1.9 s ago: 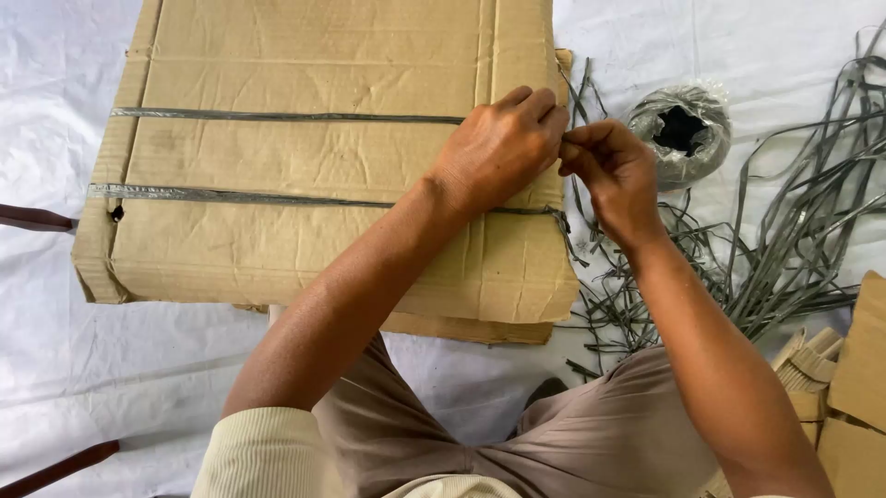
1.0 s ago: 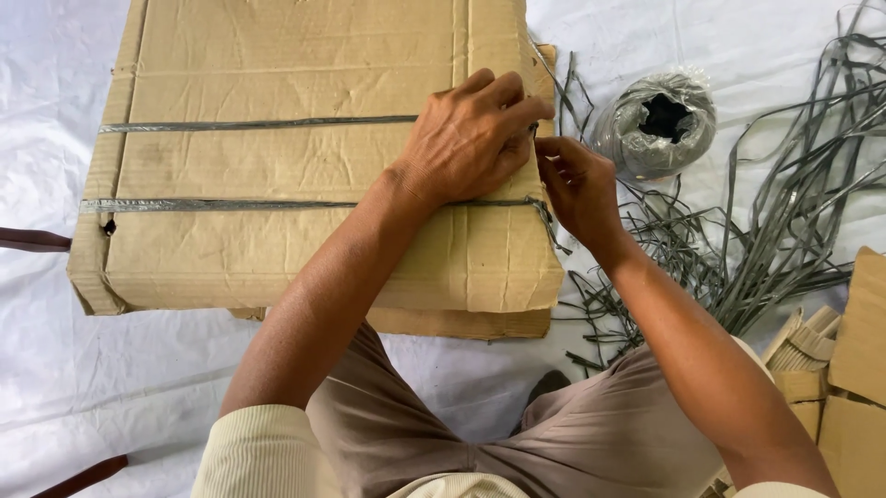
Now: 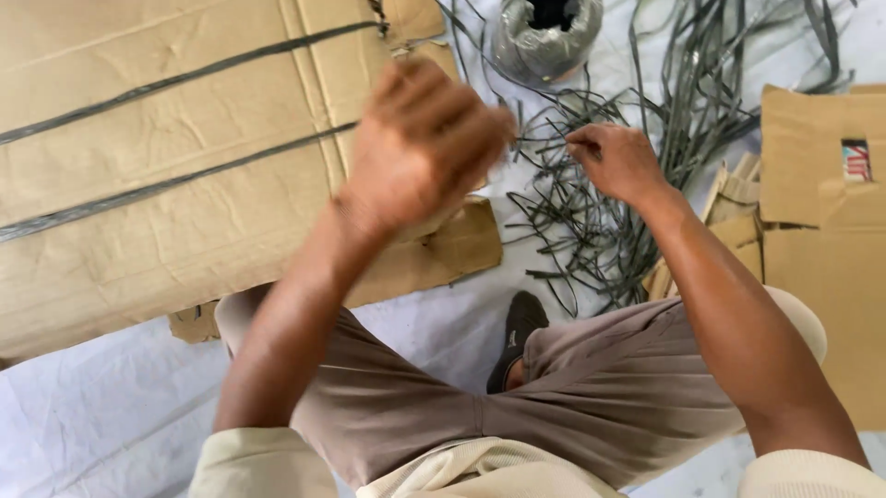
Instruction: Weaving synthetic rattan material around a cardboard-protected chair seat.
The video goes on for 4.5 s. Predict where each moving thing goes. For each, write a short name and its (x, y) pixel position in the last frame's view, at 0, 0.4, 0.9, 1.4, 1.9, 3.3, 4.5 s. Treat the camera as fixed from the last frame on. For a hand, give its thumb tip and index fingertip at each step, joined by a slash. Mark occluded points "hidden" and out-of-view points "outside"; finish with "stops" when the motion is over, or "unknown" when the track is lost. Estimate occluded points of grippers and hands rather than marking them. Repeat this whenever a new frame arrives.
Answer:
dark grey synthetic rattan strip: hidden hidden hidden hidden hidden (499, 117) (412, 218)
left hand: (509, 129)/(493, 129) (574, 265)/(574, 260) (522, 290)/(522, 290) (519, 288)/(518, 286) (518, 287)/(518, 285) (370, 226)/(387, 226) (118, 245)/(141, 240)
right hand: (570, 147)/(570, 140) (633, 208)/(633, 198) (614, 248)/(612, 244) (618, 265)/(612, 261) (617, 261)/(607, 249) (394, 238)/(402, 243) (256, 211)/(262, 215)

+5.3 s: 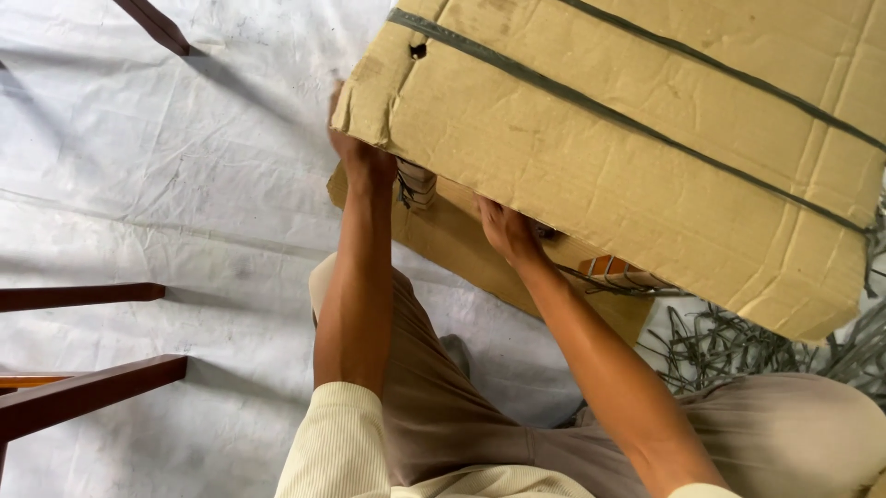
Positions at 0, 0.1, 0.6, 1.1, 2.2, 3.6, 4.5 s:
dark grey synthetic rattan strip: (602, 284) (593, 279) (406, 188) (494, 261) (473, 249) (483, 260) (467, 233)
left hand: (348, 92)/(358, 84) (310, 95)/(327, 96) (391, 200)/(405, 209) (641, 355)/(632, 356) (564, 248)/(562, 264) (605, 276)/(606, 285) (559, 232)/(569, 214)
right hand: (480, 187)/(479, 194) (495, 205)/(485, 202) (620, 285)/(618, 271) (656, 305)/(644, 311) (669, 301)/(657, 303) (625, 310)/(626, 308) (762, 260)/(755, 239)

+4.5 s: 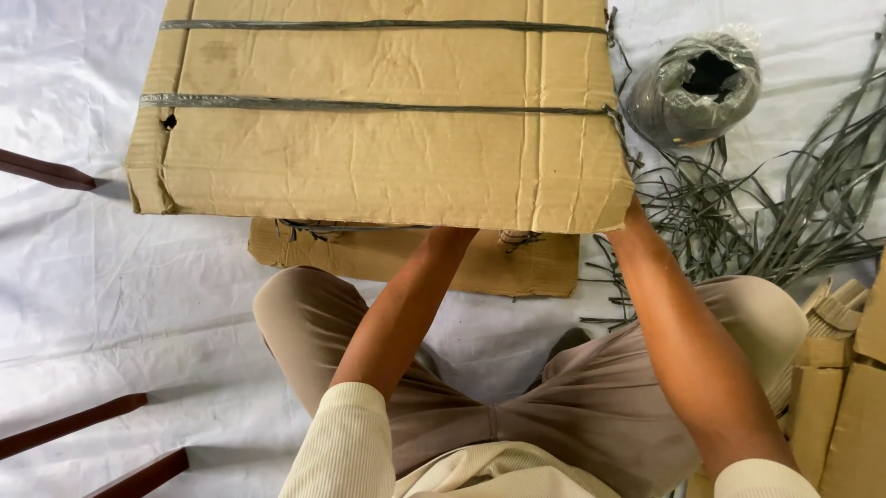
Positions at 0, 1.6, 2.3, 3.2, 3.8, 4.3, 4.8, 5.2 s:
dark grey synthetic rattan strip: (367, 228) (617, 0) outside outside outside outside outside outside
left hand: (460, 197)/(462, 177) outside outside outside unknown
right hand: (614, 150)/(606, 134) outside outside outside outside outside/(629, 11) outside/(659, 0) outside

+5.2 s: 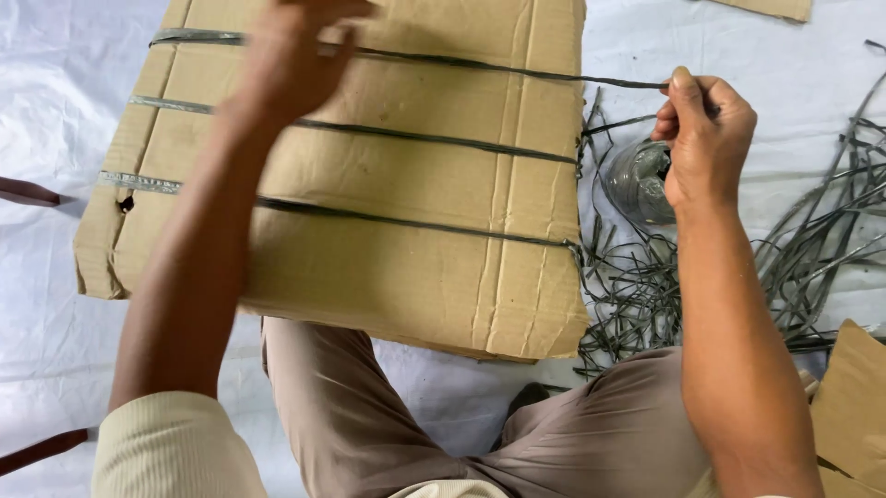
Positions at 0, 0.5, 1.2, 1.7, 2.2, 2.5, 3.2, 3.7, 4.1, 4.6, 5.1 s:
dark grey synthetic rattan strip: (395, 55) (381, 57) (380, 63) (379, 63) (378, 66) (376, 62) (370, 70) (372, 71) (377, 76) stops
left hand: (350, 30)/(370, 10) (592, 86)/(591, 80) (603, 101)/(591, 97) (603, 75)/(592, 76) (599, 67)/(589, 48) (570, 81)/(588, 32) (574, 89)/(595, 57) (595, 58)/(583, 60) (608, 54)/(580, 68) (604, 78)/(605, 46) (595, 107)/(585, 96)
right hand: (677, 74)/(668, 92) (687, 57)/(687, 59) (686, 8)/(658, 10) (613, 76)/(605, 75) (604, 81)/(610, 80) (599, 84)/(591, 74) (595, 77)/(585, 97) (599, 77)/(610, 75) (581, 99)/(591, 92) (561, 107)/(563, 102) (574, 98)/(573, 91)

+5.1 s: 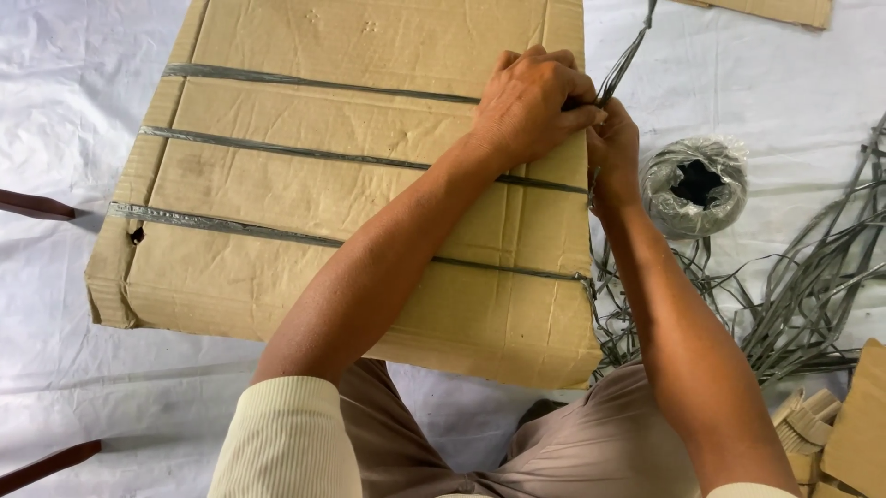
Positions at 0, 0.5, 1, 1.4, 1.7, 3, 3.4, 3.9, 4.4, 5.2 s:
right hand: (577, 109)/(576, 101) (595, 116)/(587, 143) (603, 116)/(597, 116) (608, 122)/(609, 126) (602, 114)/(612, 121) (604, 113)/(594, 118) (604, 115)/(602, 124) (610, 113)/(595, 125) (613, 117)/(600, 123) (595, 141)/(595, 155)

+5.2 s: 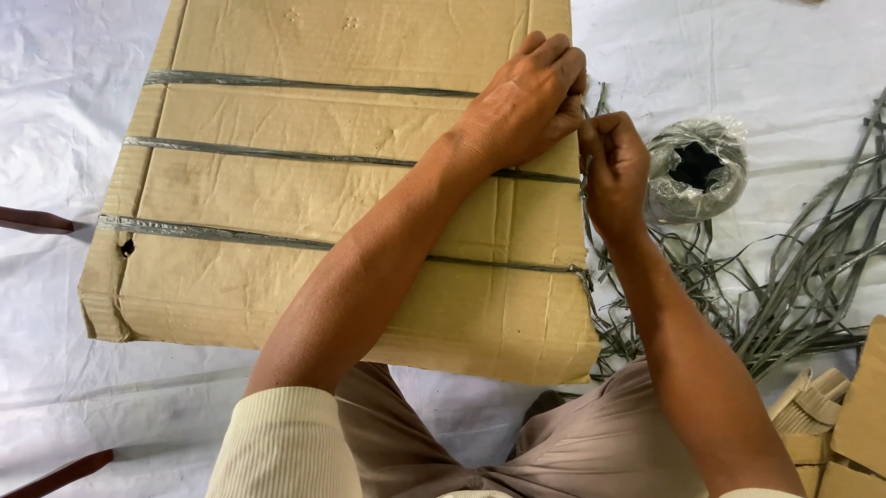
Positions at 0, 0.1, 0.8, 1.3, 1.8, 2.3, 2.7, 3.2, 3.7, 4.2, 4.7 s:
dark grey synthetic rattan strip: (367, 87) (369, 86) (370, 88) (370, 77) (408, 76) (408, 76) (408, 76) hidden hidden hidden hidden
left hand: (577, 99)/(572, 87) (577, 97)/(575, 85) (579, 107)/(580, 99) (596, 86)/(588, 84) (668, 266)/(651, 258) (589, 393)/(587, 385) (541, 359)/(540, 352) stops
right hand: (586, 125)/(587, 140) (585, 135)/(585, 142) (555, 178)/(564, 152) (585, 188)/(583, 178) (584, 299)/(589, 290) (558, 367)/(560, 362) (553, 363)/(559, 357) (538, 369)/(557, 362) (567, 363)/(581, 362) (619, 384)/(637, 397) (595, 364)/(610, 361)

